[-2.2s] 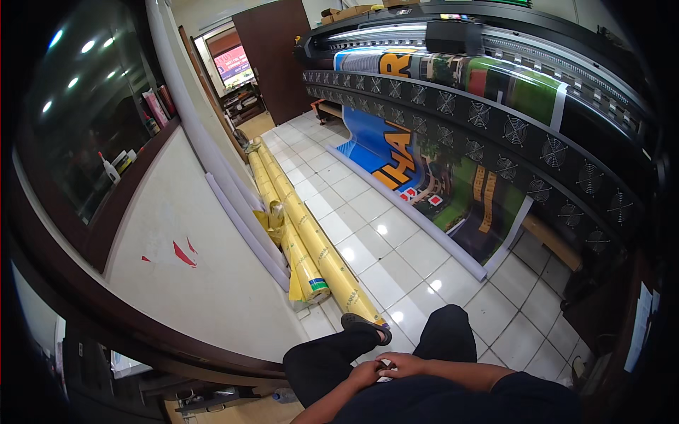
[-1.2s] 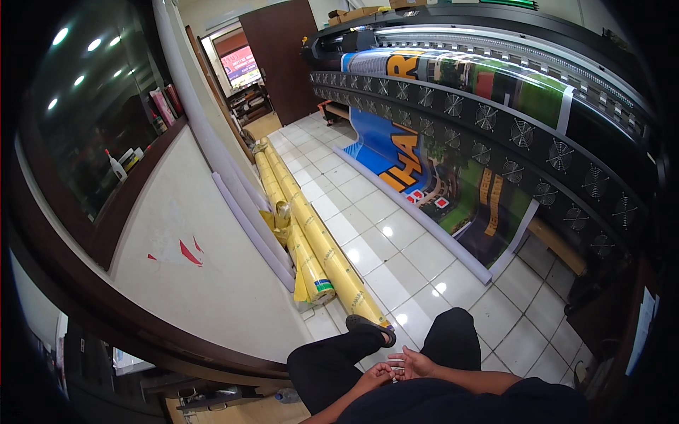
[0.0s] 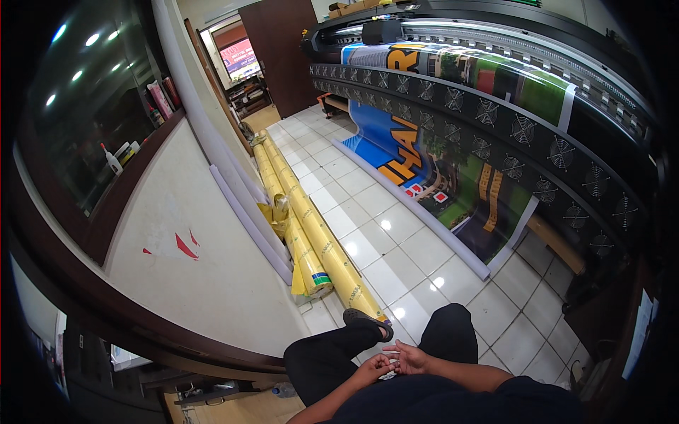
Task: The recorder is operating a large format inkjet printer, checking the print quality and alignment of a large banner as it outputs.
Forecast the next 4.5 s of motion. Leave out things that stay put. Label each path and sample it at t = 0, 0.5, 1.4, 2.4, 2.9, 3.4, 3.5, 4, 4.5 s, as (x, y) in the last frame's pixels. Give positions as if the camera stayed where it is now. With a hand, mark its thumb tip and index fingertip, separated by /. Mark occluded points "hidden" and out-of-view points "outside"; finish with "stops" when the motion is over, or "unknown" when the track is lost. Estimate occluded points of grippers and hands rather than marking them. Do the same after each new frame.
right hand: (397, 342)/(383, 351) (398, 342)/(383, 351) (398, 341)/(385, 348) (398, 342)/(384, 349) (384, 361)/(383, 351) stops

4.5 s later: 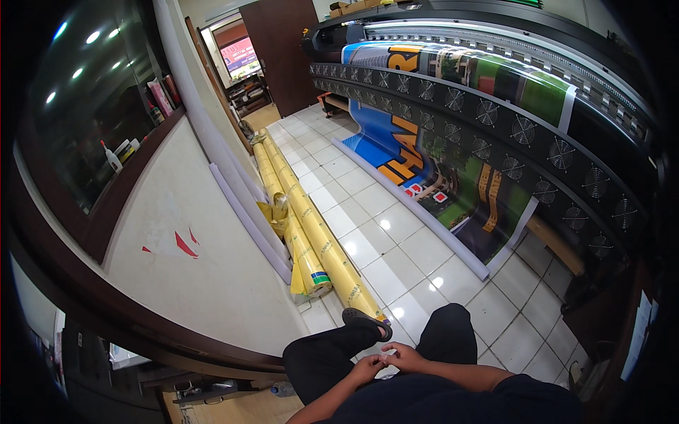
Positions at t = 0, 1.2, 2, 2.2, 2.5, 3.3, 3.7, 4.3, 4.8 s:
right hand: (384, 358)/(383, 350) (385, 358)/(383, 350) (385, 358)/(384, 351) (385, 357)/(382, 350) (387, 355)/(382, 349) (388, 350)/(382, 350) stops

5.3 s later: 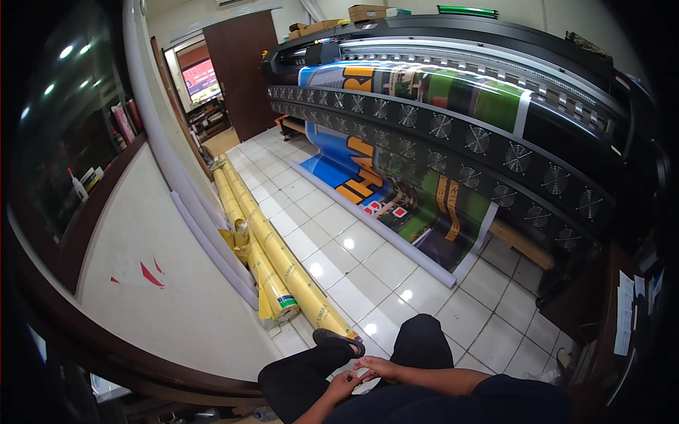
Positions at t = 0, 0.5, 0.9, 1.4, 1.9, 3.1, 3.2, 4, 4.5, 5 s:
left hand: (361, 380)/(357, 382) (359, 380)/(355, 380) (358, 379)/(355, 379) (358, 378)/(356, 373) (354, 374)/(356, 365) stops
right hand: (362, 361)/(355, 364) (361, 361)/(353, 364) (361, 361)/(355, 365) (359, 370)/(350, 368) (355, 394)/(344, 370) stops

